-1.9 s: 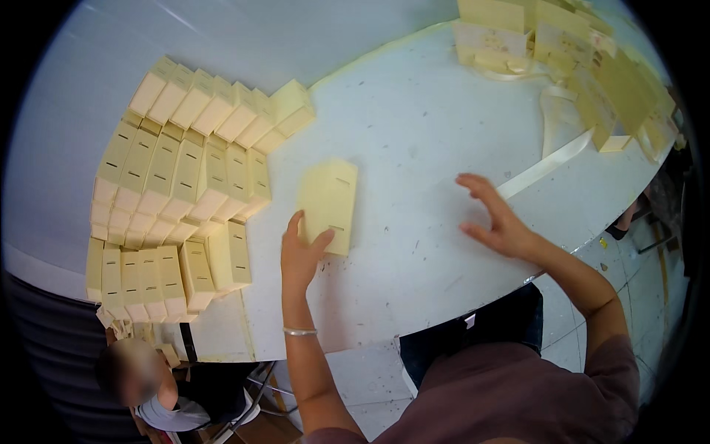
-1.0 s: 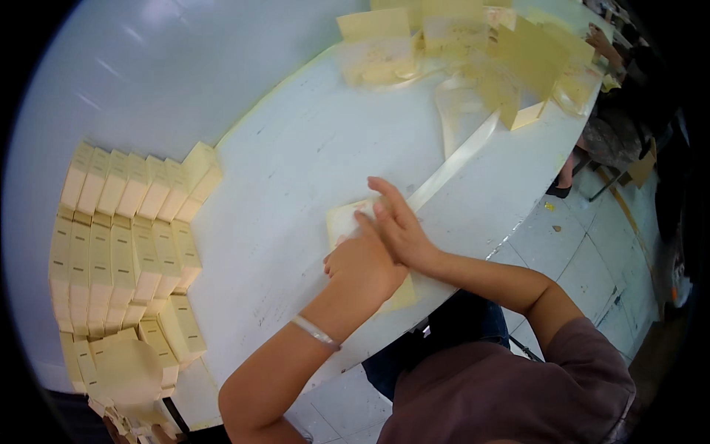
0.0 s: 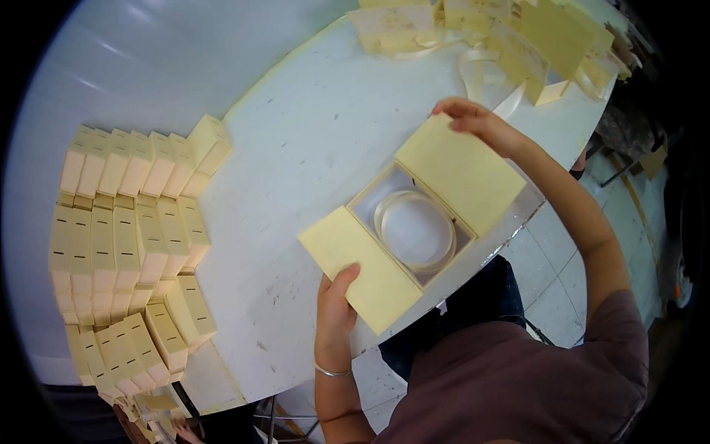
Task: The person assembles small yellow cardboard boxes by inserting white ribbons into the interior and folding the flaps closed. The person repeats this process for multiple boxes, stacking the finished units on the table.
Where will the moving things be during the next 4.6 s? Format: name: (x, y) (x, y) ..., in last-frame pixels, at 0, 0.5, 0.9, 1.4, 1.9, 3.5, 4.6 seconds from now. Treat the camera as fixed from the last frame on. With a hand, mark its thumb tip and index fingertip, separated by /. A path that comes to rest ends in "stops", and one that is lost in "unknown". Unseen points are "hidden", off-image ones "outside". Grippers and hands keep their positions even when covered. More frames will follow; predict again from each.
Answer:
yellow cardboard gift box with floral flap: (410, 225) (421, 228) (423, 217) (423, 217) (423, 217) (421, 233) (399, 240)
white satin ribbon: (415, 230) (424, 240) (384, 169) (503, 120) (465, 248) (414, 221) (441, 261)
left hand: (352, 263)/(354, 245) (332, 241)/(351, 223) (363, 207)/(309, 147) (341, 177)/(336, 154) (396, 164)/(406, 130) (348, 273)/(338, 251) (335, 320)/(323, 291)
right hand: (457, 128)/(438, 115) (417, 195)/(416, 194) (384, 141)/(424, 127) (449, 48)/(439, 60) (432, 196)/(390, 190) (426, 189)/(428, 190) (395, 216)/(401, 218)

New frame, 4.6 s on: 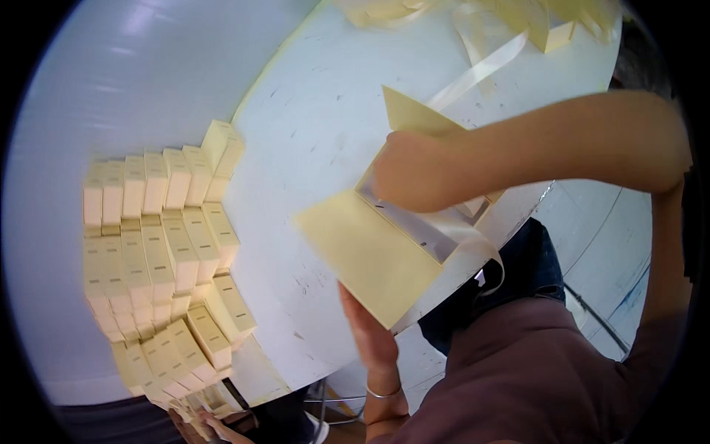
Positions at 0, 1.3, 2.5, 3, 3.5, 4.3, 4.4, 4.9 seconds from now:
yellow cardboard gift box with floral flap: (419, 216) (417, 212) (421, 208) (419, 210) (421, 208) stops
white satin ribbon: (466, 235) (433, 257) (430, 263) (428, 266) (431, 264) (424, 261) stops
left hand: (359, 307)/(348, 277) (339, 272)/(339, 250) (315, 262)/(336, 236) (312, 267)/(332, 240) (211, 132)/(243, 107) (210, 61)/(244, 41) (238, 89)/(268, 69) (329, 183)/(342, 160)
right hand: (410, 192)/(417, 194) (395, 199)/(393, 200) (397, 196)/(397, 191) (394, 193)/(395, 188) (393, 201)/(393, 199) (383, 202)/(385, 202) stops

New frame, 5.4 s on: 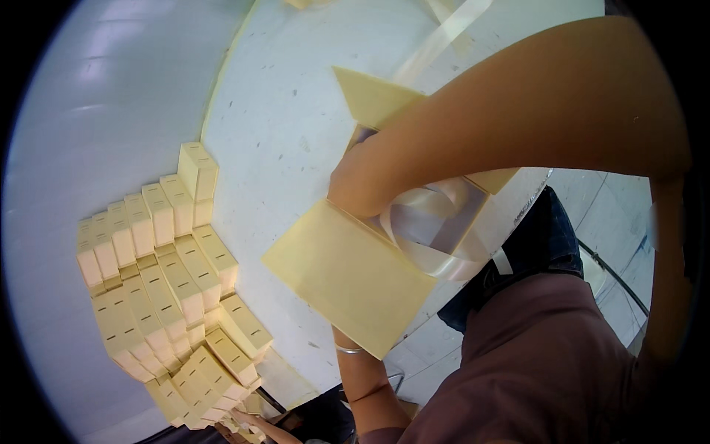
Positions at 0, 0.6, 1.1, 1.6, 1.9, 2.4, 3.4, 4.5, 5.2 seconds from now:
yellow cardboard gift box with floral flap: (404, 209) (410, 193) (404, 210) (390, 233) (370, 269) (371, 290) (290, 264) (414, 313) (411, 308)
white satin ribbon: (427, 258) (450, 312) (449, 314) (440, 224) (531, 286) (562, 214) hidden hidden hidden
left hand: (317, 223)/(323, 191) (347, 196)/(344, 180) (341, 197)/(330, 181) (315, 226)/(307, 239) (258, 268)/(269, 280) (244, 295)/(261, 311) (270, 241)/(266, 237) (407, 248)/(390, 251) (360, 207)/(382, 223)
right hand: (367, 201)/(370, 198) (363, 183)/(359, 190) (373, 182)/(365, 177) (512, 7)/(476, 44) (646, 150)/(605, 154) (559, 117)/(536, 133) (390, 290)/(384, 295) (528, 311)/(536, 305) (529, 311)/(533, 297)

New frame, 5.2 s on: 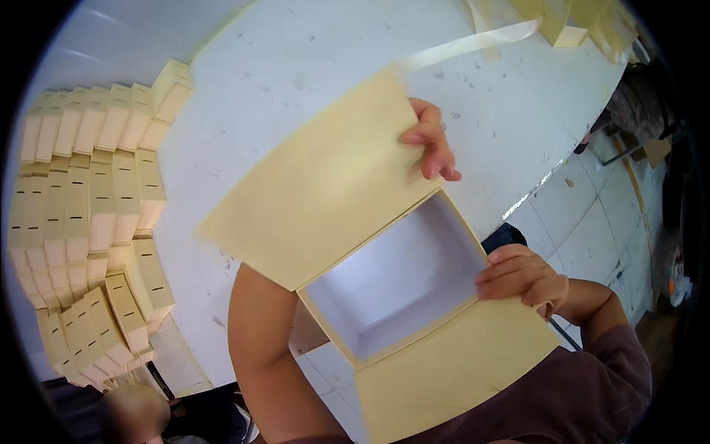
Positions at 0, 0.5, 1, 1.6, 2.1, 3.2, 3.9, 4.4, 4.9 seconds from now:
yellow cardboard gift box with floral flap: (394, 275) (422, 115) (429, 66) (447, 75) (509, 124) (443, 53) (466, 45) (491, 73) (533, 135)
white satin ribbon: hidden (508, 224) (493, 220) (473, 216) hidden (529, 225) (551, 187) hidden hidden
left hand: (398, 105)/(401, 149) (263, 159)/(251, 111) (394, 101)/(386, 89) (439, 145)/(436, 126) (487, 201)/(506, 175) (446, 110)/(431, 87) (457, 106)/(443, 79) (467, 161)/(481, 153) (477, 172)/(490, 178)
right hand: (522, 311)/(519, 304) (514, 112)/(506, 97) (491, 187)/(493, 174) (486, 211)/(481, 211) (531, 195)/(510, 182) (551, 180)/(537, 195) (575, 153)/(561, 154) (551, 170)/(541, 163) (545, 187)/(539, 174)

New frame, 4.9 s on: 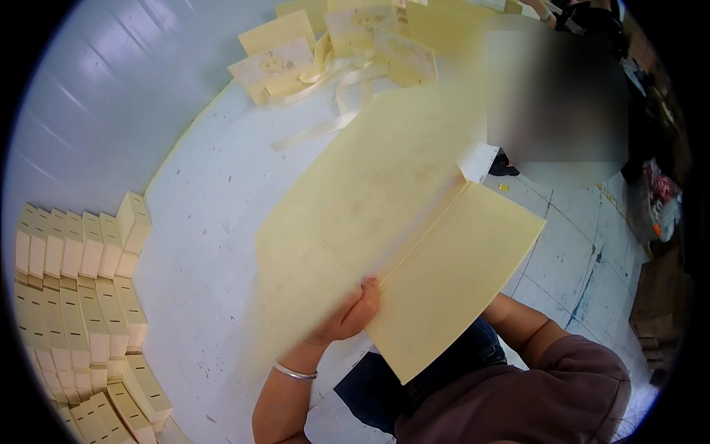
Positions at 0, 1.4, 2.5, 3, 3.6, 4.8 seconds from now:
yellow cardboard gift box with floral flap: (405, 228) (426, 105) (417, 195) (417, 121) (426, 114) (423, 113)
white satin ribbon: hidden (473, 230) hidden (460, 223) (467, 216) (465, 219)
left hand: (360, 279)/(368, 283) (444, 167)/(431, 153) (378, 234)/(349, 182) (363, 179)/(362, 161) (392, 194)/(385, 176) (392, 193)/(390, 180)
right hand: (448, 255)/(438, 246) (490, 150)/(476, 147) (436, 144)/(421, 106) (435, 115)/(434, 94) (451, 107)/(449, 96) (450, 107)/(448, 98)

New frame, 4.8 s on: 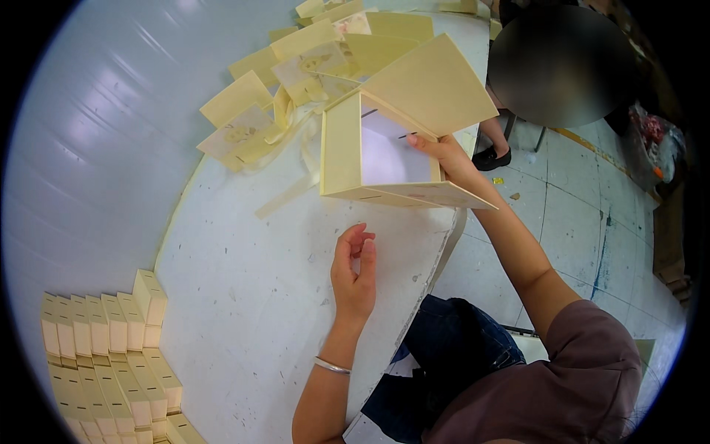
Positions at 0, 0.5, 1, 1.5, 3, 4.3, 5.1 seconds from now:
yellow cardboard gift box with floral flap: (386, 150) (385, 149) (355, 214) (308, 282) (235, 288) (222, 281) (235, 309)
white satin ribbon: (449, 244) (451, 244) (455, 231) (380, 185) hidden (356, 374) hidden
left hand: (369, 241)/(367, 227) (368, 241)/(368, 228) (268, 255)/(252, 222) (214, 318)/(248, 341) (202, 395)/(207, 363) (162, 360)/(185, 328) (171, 391)/(190, 350)
right hand: (410, 137)/(408, 126) (412, 143)/(410, 124) (363, 189)/(345, 164) (336, 172)/(326, 164) (337, 335)/(318, 320) (333, 377)/(294, 338) (342, 381)/(315, 360)

